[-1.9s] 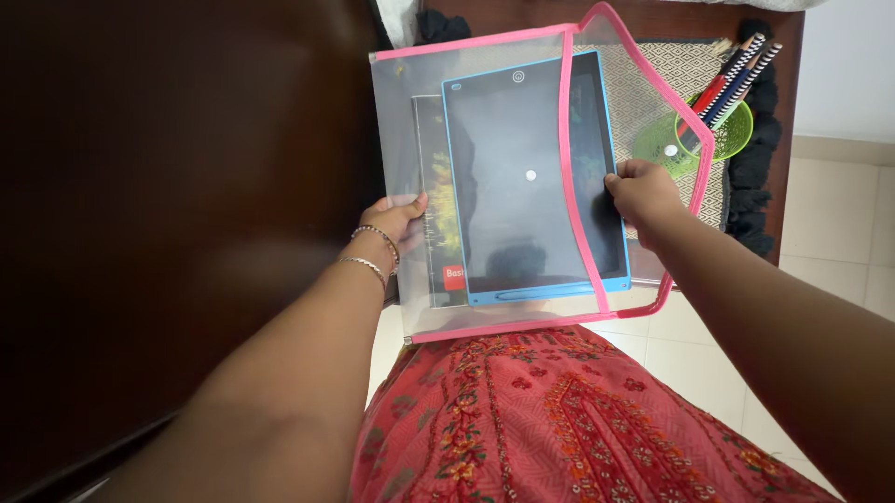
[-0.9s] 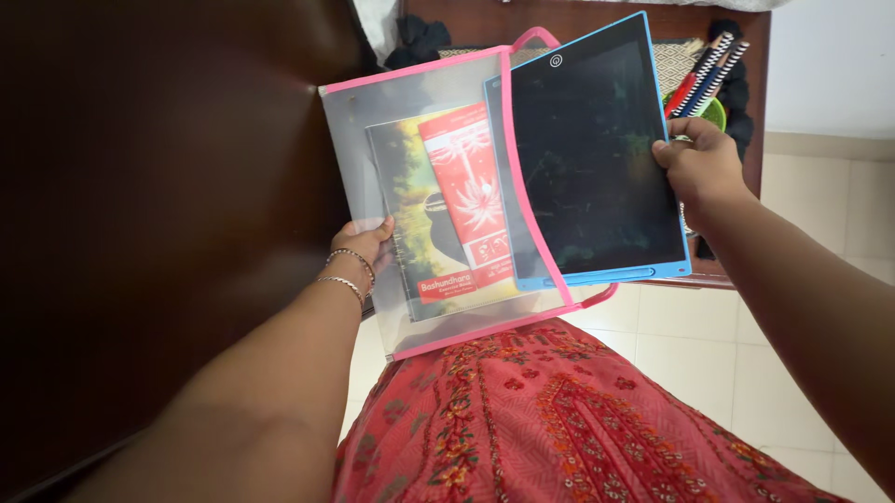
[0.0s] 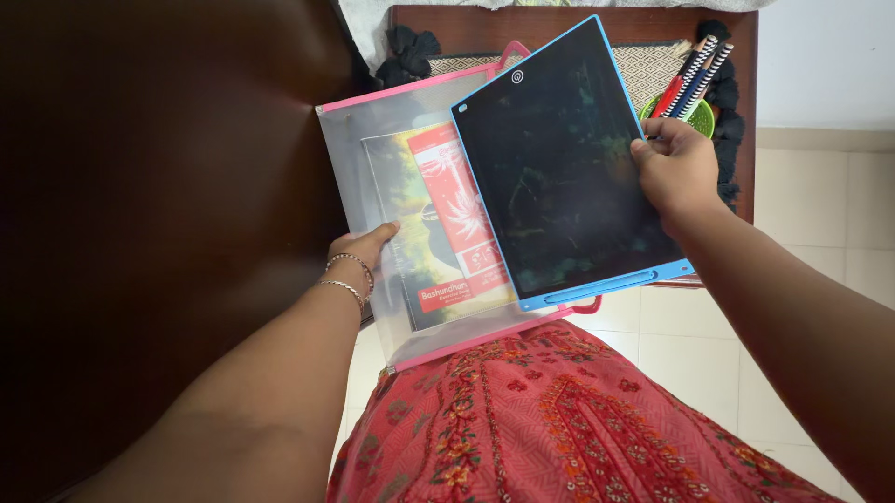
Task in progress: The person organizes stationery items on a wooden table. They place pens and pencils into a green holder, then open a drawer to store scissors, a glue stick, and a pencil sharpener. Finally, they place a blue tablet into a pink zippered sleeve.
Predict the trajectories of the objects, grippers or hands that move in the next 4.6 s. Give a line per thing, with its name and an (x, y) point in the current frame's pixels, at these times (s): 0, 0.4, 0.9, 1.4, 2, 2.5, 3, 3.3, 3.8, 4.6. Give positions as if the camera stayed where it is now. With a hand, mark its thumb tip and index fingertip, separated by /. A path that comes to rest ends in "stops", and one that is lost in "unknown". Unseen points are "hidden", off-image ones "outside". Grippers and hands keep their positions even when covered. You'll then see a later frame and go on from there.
blue LCD writing tablet: (568, 175) (546, 182) (486, 195) (473, 198) (457, 206) (474, 184) (506, 160) (508, 158) (551, 158) (551, 158)
clear folder with pink trim: (447, 217) (445, 215) (439, 217) (431, 208) (438, 206) (450, 179) (483, 167) (483, 162) (517, 159) (517, 159)
green pencil holder with pencils: (674, 117) (674, 117) (674, 117) (674, 117) (674, 117) (674, 117) (674, 117) (674, 117) (674, 117) (823, 146)
left hand: (397, 226)/(385, 237) (396, 223)/(379, 235) (391, 217)/(377, 230) (387, 216)/(372, 227) (409, 228)/(353, 225) (406, 203)/(363, 192) (415, 194)/(379, 168) (417, 206)/(376, 184) (420, 207)/(379, 182) (435, 188)/(400, 158)
right hand: (635, 142)/(637, 129) (612, 152)/(606, 140) (551, 162)/(542, 158) (543, 189)/(535, 169) (521, 217)/(541, 173) (539, 203)/(546, 182) (566, 186)/(564, 158) (621, 215)/(611, 207) (646, 260)/(668, 219) (684, 190)/(787, 161)

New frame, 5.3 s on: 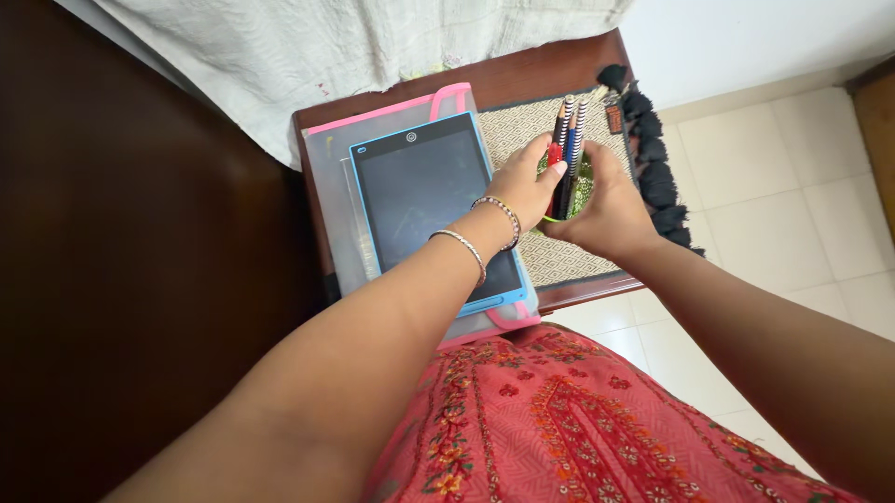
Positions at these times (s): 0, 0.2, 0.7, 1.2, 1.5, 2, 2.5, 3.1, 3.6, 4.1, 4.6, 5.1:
green pencil holder with pencils: (566, 193) (566, 195) (553, 182) (559, 117) (543, 112) (550, 107) (554, 107) (557, 67) (558, 65) (576, 87) stops
left hand: (562, 166)/(553, 136) (560, 166)/(557, 140) (538, 181)/(528, 139) (485, 230)/(461, 195) (474, 237)/(447, 205) (475, 240)/(448, 210) (476, 239)/(452, 209) (475, 238)/(453, 212) (477, 238)/(454, 211) (477, 239)/(453, 213) (459, 261)/(428, 230) (422, 283)/(377, 262)
right hand: (541, 230)/(585, 146) (541, 232)/(579, 138) (549, 207)/(579, 122) (568, 148)/(597, 51) (555, 140)/(590, 35) (552, 131)/(600, 38) (555, 124)/(614, 47) (563, 90)/(623, 7) (560, 82)/(627, 9) (578, 116)/(661, 19) (586, 262)/(591, 193) (529, 262)/(534, 228)

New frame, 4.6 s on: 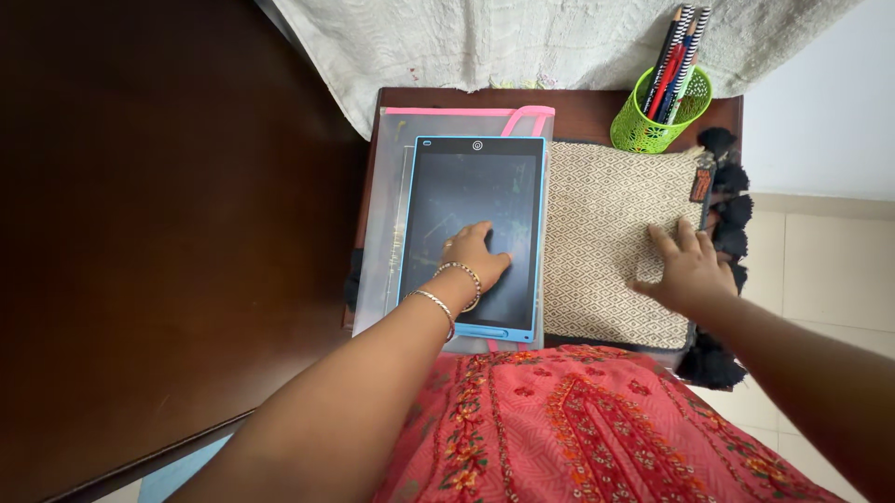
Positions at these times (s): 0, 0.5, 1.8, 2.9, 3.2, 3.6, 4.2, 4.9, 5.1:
blue LCD writing tablet: (471, 233) (471, 233) (542, 234) (551, 240) (560, 239) (573, 250) (497, 231) (453, 223) (449, 224)
clear folder with pink trim: (456, 228) (456, 228) (456, 228) (497, 240) (493, 240) (476, 229) (477, 238) (475, 230) (470, 232)
left hand: (509, 255)/(486, 221) (467, 268)/(431, 239) (435, 250)/(395, 225) (440, 245)/(437, 237) (436, 245)/(436, 237) (421, 236)/(421, 227) (412, 234)/(418, 247) (415, 255)/(400, 255) (419, 258)/(396, 267)
right hand: (629, 289)/(650, 225) (574, 273)/(586, 244) (601, 260)/(592, 259) (613, 254)/(608, 262) (621, 258)/(620, 252) (643, 264)/(638, 247) (565, 226)/(557, 219) (541, 269)/(535, 226) (560, 258)/(571, 219)

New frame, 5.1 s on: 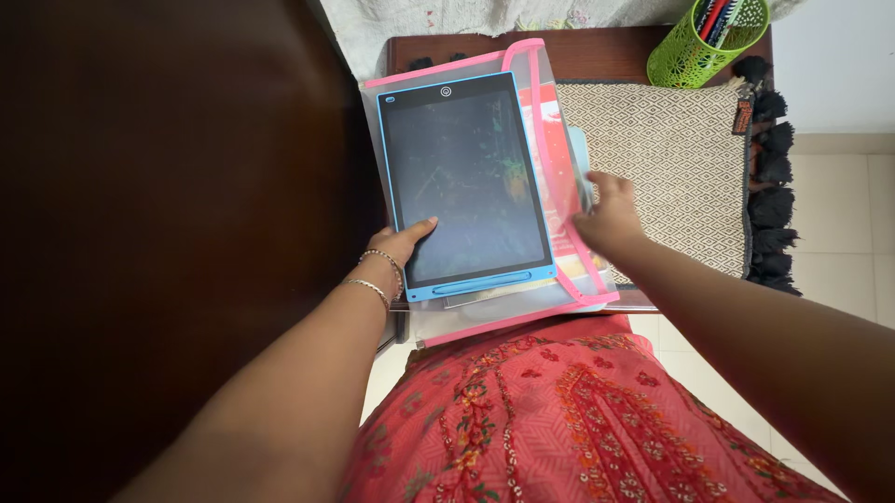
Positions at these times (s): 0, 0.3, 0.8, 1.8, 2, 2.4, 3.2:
light blue board: (578, 151) (578, 151) (592, 188) (592, 199) (600, 213) (643, 223) (697, 217)
left hand: (432, 225)/(408, 236) (434, 225)/(421, 226) (437, 224)/(427, 222) (421, 231)/(415, 223) (418, 231)/(414, 223) (418, 224)/(420, 211) (434, 223)/(431, 216)
right hand: (580, 219)/(592, 177) (601, 223)/(601, 212) (600, 203)/(598, 214) (597, 200)/(570, 210) (605, 201)/(582, 207) (672, 196)/(647, 200) (775, 195)/(783, 201)

